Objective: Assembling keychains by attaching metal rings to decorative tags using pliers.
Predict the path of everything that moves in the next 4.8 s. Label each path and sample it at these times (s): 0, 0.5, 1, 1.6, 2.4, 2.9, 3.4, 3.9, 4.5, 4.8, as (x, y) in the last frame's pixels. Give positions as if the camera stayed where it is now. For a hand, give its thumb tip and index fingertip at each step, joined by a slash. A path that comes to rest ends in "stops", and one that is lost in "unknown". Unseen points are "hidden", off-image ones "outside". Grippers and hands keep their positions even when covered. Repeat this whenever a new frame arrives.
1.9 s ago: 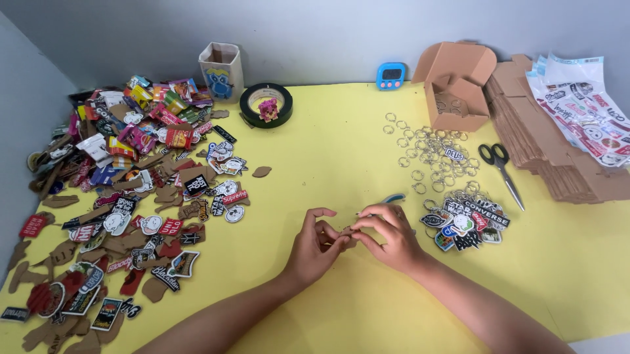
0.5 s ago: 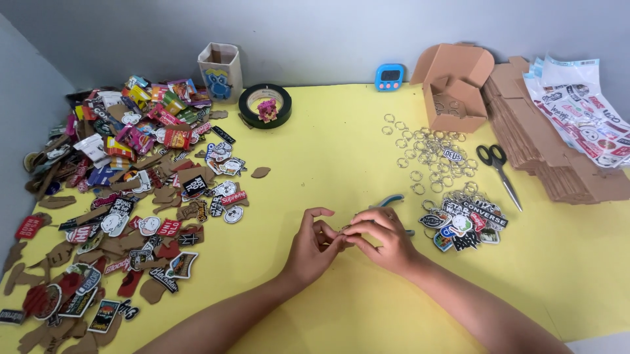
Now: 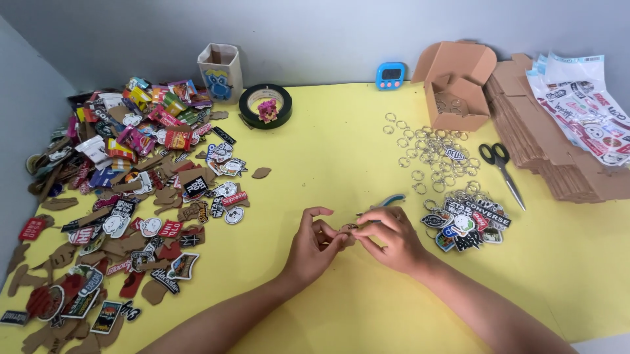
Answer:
round white cartoon tag: (341, 235) (341, 238) (342, 236) (341, 236) (337, 221) (347, 231) (350, 237) stops
left hand: (346, 238)/(332, 216) (350, 242)/(337, 220) (347, 239)/(334, 218) (348, 240)/(340, 225) (326, 224)/(343, 215) (345, 235)/(343, 231) (348, 241)/(343, 234) (352, 247)/(347, 241) stops
right hand: (358, 234)/(358, 235) (356, 230)/(359, 230) (359, 235)/(361, 234) (356, 232)/(357, 232) (344, 255)/(347, 254) (358, 237)/(358, 237) (356, 235)/(356, 234) (353, 237)/(358, 240) (357, 237)/(362, 236) (359, 235)/(363, 233)

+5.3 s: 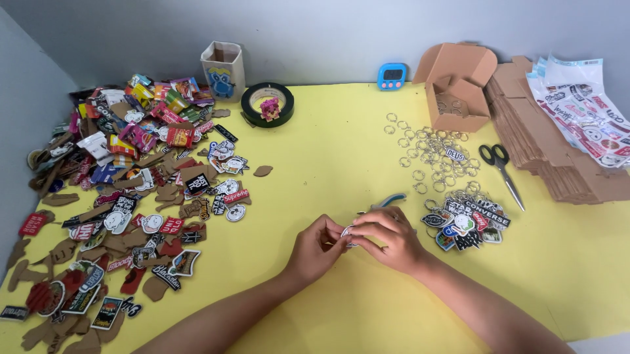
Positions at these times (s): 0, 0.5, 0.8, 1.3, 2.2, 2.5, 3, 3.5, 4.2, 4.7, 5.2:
left hand: (350, 240)/(343, 234) (353, 244)/(346, 237) (352, 242)/(345, 236) (353, 243)/(346, 237) (350, 239)/(342, 233) (353, 243)/(346, 236) (353, 245)/(346, 239) (350, 240)/(343, 234) (340, 231)/(332, 222) (340, 235)/(341, 221) (342, 237)/(341, 224)
right hand: (352, 237)/(353, 233) (354, 236)/(356, 235) (356, 234)/(359, 235) (357, 229)/(356, 230) (361, 225)/(363, 226) (360, 228)/(362, 230) (360, 231)/(359, 229) (360, 232)/(360, 231) (373, 228)/(374, 226) (429, 180)/(427, 177) (471, 169)/(465, 161)

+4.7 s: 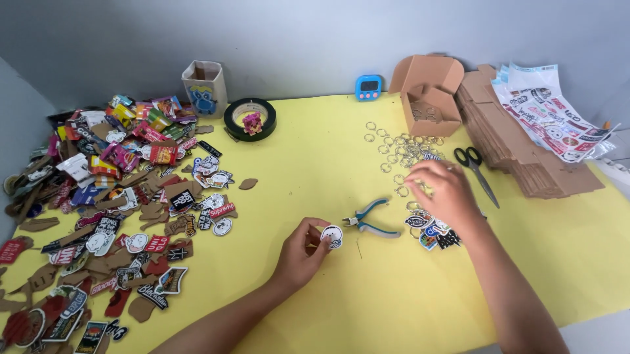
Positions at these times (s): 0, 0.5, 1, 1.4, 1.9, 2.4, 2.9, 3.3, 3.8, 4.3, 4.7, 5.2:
right hand: (410, 183)/(407, 181) (449, 171)/(443, 164) (445, 169)/(437, 160) (441, 166)/(428, 157) (422, 156)/(406, 146) (425, 154)/(422, 153) (427, 148)/(423, 147) (433, 152)/(427, 147) (423, 155)/(421, 152) (424, 153)/(422, 152) (435, 146)/(432, 143) (437, 146)/(428, 146)

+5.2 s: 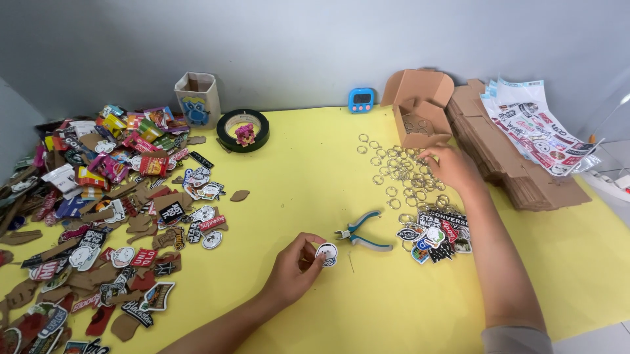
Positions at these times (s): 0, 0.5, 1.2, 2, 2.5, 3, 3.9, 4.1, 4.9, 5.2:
metal key ring with chain: hidden hidden hidden hidden hidden (422, 177) (388, 174) (364, 200) (342, 260) (336, 258)
left hand: (324, 256)/(324, 247) (324, 256)/(325, 247) (324, 256)/(324, 247) (324, 256)/(325, 247) (323, 256)/(325, 247) (324, 256)/(325, 248) (326, 265)/(326, 257) (325, 266)/(326, 253) (334, 266)/(341, 266) (333, 267)/(339, 268)
right hand: (430, 159)/(421, 159) (422, 166)/(422, 162) (430, 157)/(427, 158) (424, 169)/(420, 170) (424, 172)/(420, 165) (428, 175)/(428, 175) (392, 171)/(389, 169) (369, 194)/(368, 192) (346, 251)/(347, 247) (343, 254)/(344, 251)

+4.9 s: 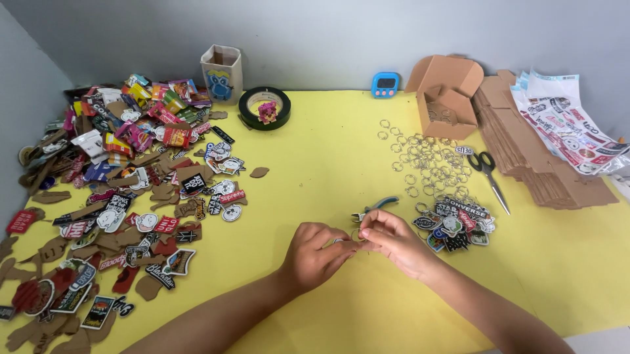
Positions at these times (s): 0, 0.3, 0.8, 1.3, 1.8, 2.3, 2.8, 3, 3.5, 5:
teal-handled pliers: (372, 212) (372, 212) (374, 217) (381, 207) (367, 234) (368, 233) (368, 232) (367, 233) (364, 238) (374, 243)
metal key ring with chain: (359, 241) (353, 239) (337, 230) (336, 231) (342, 228) (341, 229) (342, 228) (341, 230) (337, 236) (345, 248)
left hand: (351, 246)/(359, 246) (351, 247)/(357, 248) (339, 229)/(343, 225) (338, 228)/(340, 225) (342, 229)/(342, 224) (341, 230)/(341, 224) (340, 229)/(343, 218) (341, 231)/(349, 233) (335, 234)/(330, 247) (337, 249)/(335, 257)
right hand: (363, 233)/(364, 230) (359, 237)/(360, 234) (371, 238)/(374, 199) (382, 220)/(379, 202) (361, 243)/(363, 224) (362, 239)/(365, 225) (363, 238)/(367, 226) (361, 239)/(366, 227) (358, 244)/(360, 230) (364, 244)/(373, 230)

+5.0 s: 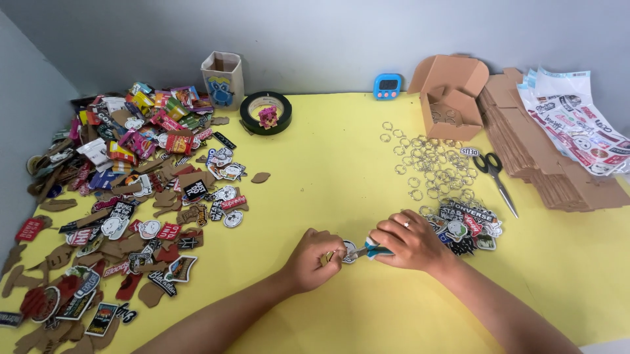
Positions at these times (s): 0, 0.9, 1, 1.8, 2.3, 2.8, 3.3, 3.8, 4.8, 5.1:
teal-handled pliers: (374, 249) (376, 212) stops
metal key ring with chain: (345, 254) (349, 252) (349, 252) (352, 247) (354, 247) (354, 243) (362, 247) (360, 247) (365, 238) (365, 234)
left hand: (337, 255)/(335, 263) (348, 251)/(353, 259) (348, 251)/(353, 259) (351, 252)/(346, 232) (351, 255)/(351, 237) (348, 245)/(345, 237) stops
right hand: (365, 249)/(374, 235) (352, 255)/(353, 251) (352, 255)/(354, 251) (355, 245)/(353, 241) (356, 251)/(355, 244) (354, 246)/(353, 241) (356, 248)/(355, 244) (359, 246)/(356, 246) (358, 239)/(357, 238) (359, 237)/(358, 235)

